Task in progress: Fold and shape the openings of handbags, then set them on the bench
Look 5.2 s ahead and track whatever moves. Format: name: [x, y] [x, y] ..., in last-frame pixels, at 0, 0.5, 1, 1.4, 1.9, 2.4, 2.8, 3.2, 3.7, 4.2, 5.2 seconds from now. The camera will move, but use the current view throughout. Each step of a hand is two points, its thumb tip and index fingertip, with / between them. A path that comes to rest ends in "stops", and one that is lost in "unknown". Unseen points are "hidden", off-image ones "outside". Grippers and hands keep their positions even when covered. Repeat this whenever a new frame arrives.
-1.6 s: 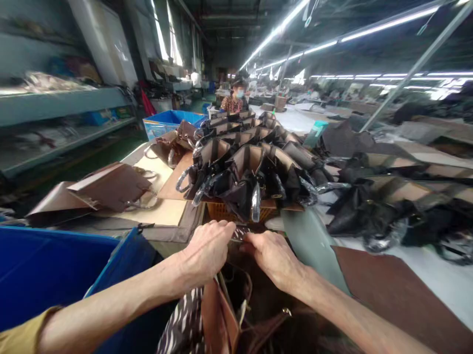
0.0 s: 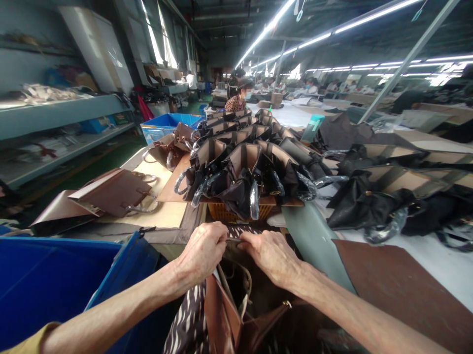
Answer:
brown leather handbag: [245, 300] [244, 300] [245, 298] [245, 298] [242, 293] [235, 296] [221, 321] [214, 314] [213, 322] [219, 326] [197, 329]
left hand: [217, 244]/[219, 249] [218, 243]/[220, 246] [219, 244]/[220, 248] [219, 243]/[220, 247] [219, 242]/[221, 228] [233, 353]/[223, 272] [164, 350]/[171, 276] [185, 338]/[170, 271] [153, 351]/[165, 331] [159, 344]/[177, 324] [158, 335]/[177, 309]
right hand: [243, 244]/[242, 244] [243, 242]/[243, 245] [232, 247]/[234, 247] [232, 245]/[235, 248] [230, 241]/[227, 247] [225, 231]/[226, 239] [220, 232]/[221, 239] [219, 253]/[220, 244] [234, 253]/[230, 259] [248, 266]/[236, 257] [207, 320]/[212, 318]

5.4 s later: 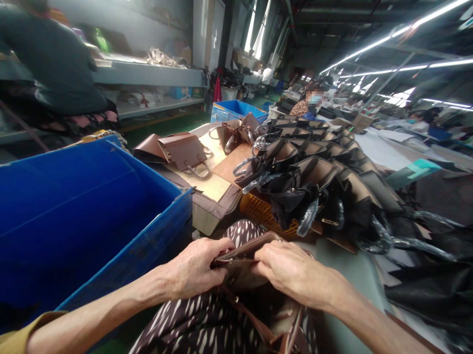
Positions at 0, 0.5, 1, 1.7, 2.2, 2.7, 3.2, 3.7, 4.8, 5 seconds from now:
brown leather handbag: [255, 293] [249, 288] [248, 283] [253, 280] [255, 280] [256, 279] [257, 279] [257, 274] [251, 285] [250, 286]
left hand: [220, 272]/[234, 267] [232, 267]/[228, 263] [238, 250]/[237, 252] [233, 247]/[239, 250] [236, 244]/[237, 253] [239, 245]/[239, 256] [250, 249]/[241, 250] [262, 240]/[271, 244] [257, 264]/[271, 268] [258, 268]/[271, 270]
right hand: [259, 269]/[265, 280] [255, 250]/[259, 264] [255, 248]/[258, 257] [261, 241]/[265, 244] [267, 233]/[269, 238] [269, 233]/[268, 234] [268, 232]/[270, 235] [291, 248]/[291, 215] [288, 252]/[278, 256] [285, 252]/[278, 257]

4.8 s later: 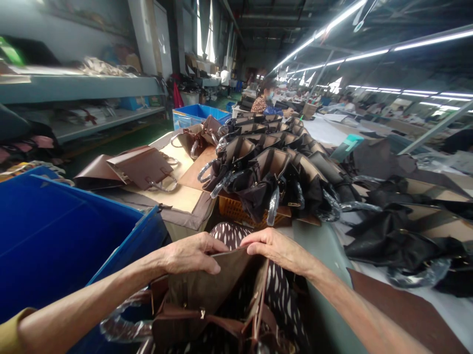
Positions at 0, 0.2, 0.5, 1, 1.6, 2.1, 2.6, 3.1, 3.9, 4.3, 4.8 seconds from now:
brown leather handbag: [214, 300] [214, 301] [214, 301] [215, 299] [216, 300] [214, 301] [216, 302] [212, 301] [209, 304] [206, 299] [203, 303]
left hand: [217, 275]/[234, 273] [219, 279]/[234, 275] [230, 270]/[232, 268] [240, 266]/[238, 266] [241, 258]/[227, 264] [240, 258]/[229, 269] [243, 255]/[228, 264] [241, 248]/[227, 260] [210, 268]/[202, 277] [191, 244]/[189, 260] [178, 283]/[173, 291]
right hand: [249, 250]/[243, 257] [247, 251]/[243, 257] [244, 248]/[252, 259] [242, 248]/[262, 249] [242, 249]/[262, 253] [247, 250]/[251, 260] [245, 250]/[262, 253] [242, 250]/[241, 256] [230, 251]/[228, 252] [219, 249]/[224, 259] [213, 250]/[224, 263]

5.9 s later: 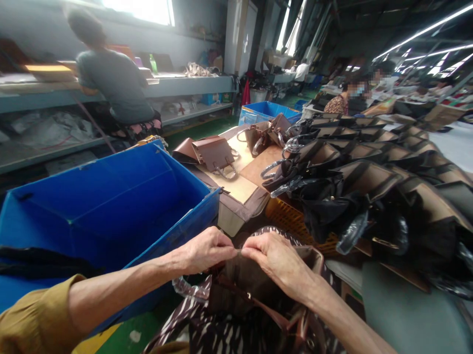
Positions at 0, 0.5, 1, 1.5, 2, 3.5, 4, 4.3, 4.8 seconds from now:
brown leather handbag: [257, 297] [259, 296] [262, 296] [264, 291] [278, 297] hidden [339, 290] [298, 304] [319, 315]
left hand: [239, 252]/[223, 265] [236, 245]/[222, 265] [236, 256]/[225, 271] [241, 253]/[224, 266] [253, 269]/[236, 282] [265, 224]/[264, 220] [273, 256]/[286, 241] [252, 249]/[268, 251] [280, 246]/[299, 257]
right hand: [244, 251]/[250, 265] [242, 254]/[246, 267] [250, 256]/[257, 266] [291, 246]/[295, 258] [317, 247]/[317, 259] unknown

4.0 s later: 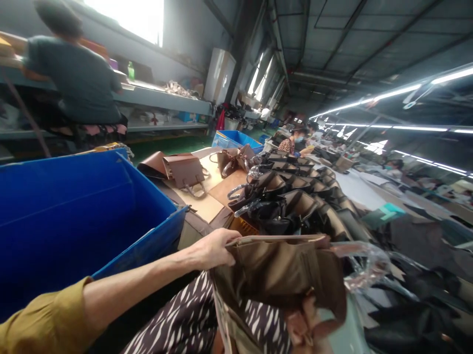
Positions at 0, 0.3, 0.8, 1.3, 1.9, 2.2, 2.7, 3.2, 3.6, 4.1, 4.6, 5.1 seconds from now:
brown leather handbag: [277, 290] [249, 310] [263, 314] [276, 311] [285, 318] [282, 309] [287, 305] stops
left hand: [232, 267]/[243, 253] [215, 263]/[228, 264] [238, 258]/[252, 266] [263, 263]/[279, 260] [277, 265]/[276, 271] [275, 275]/[274, 284] [281, 257]/[278, 263] [281, 257]/[277, 262] [278, 259]/[276, 264] [279, 260]/[277, 266] [281, 265]/[277, 267] [282, 265]/[275, 267]
right hand: [287, 285]/[283, 271] [304, 349]/[289, 340] [302, 328]/[298, 324] [312, 322]/[314, 336] [321, 317]/[318, 323] [325, 303]/[316, 291] [327, 302]/[318, 303] [326, 299]/[333, 323] [328, 298]/[323, 308] [319, 290]/[323, 308] [324, 283]/[331, 312] [320, 283]/[328, 311]

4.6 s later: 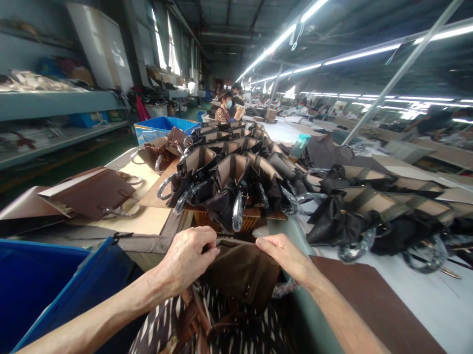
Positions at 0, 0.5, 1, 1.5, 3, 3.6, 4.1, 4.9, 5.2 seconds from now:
left hand: [215, 249]/[208, 256] [214, 250]/[208, 257] [213, 250]/[207, 256] [209, 247]/[206, 250] [224, 245]/[233, 245] [235, 245]/[239, 252] [244, 250]/[247, 258] [246, 251]/[244, 260] [242, 247]/[241, 256]
right hand: [256, 239]/[270, 260] [254, 241]/[268, 260] [253, 242]/[268, 259] [253, 242]/[267, 261] [264, 269]/[263, 270] [264, 267]/[269, 273] [263, 265]/[267, 271] [268, 260]/[259, 255] [269, 254]/[258, 254]

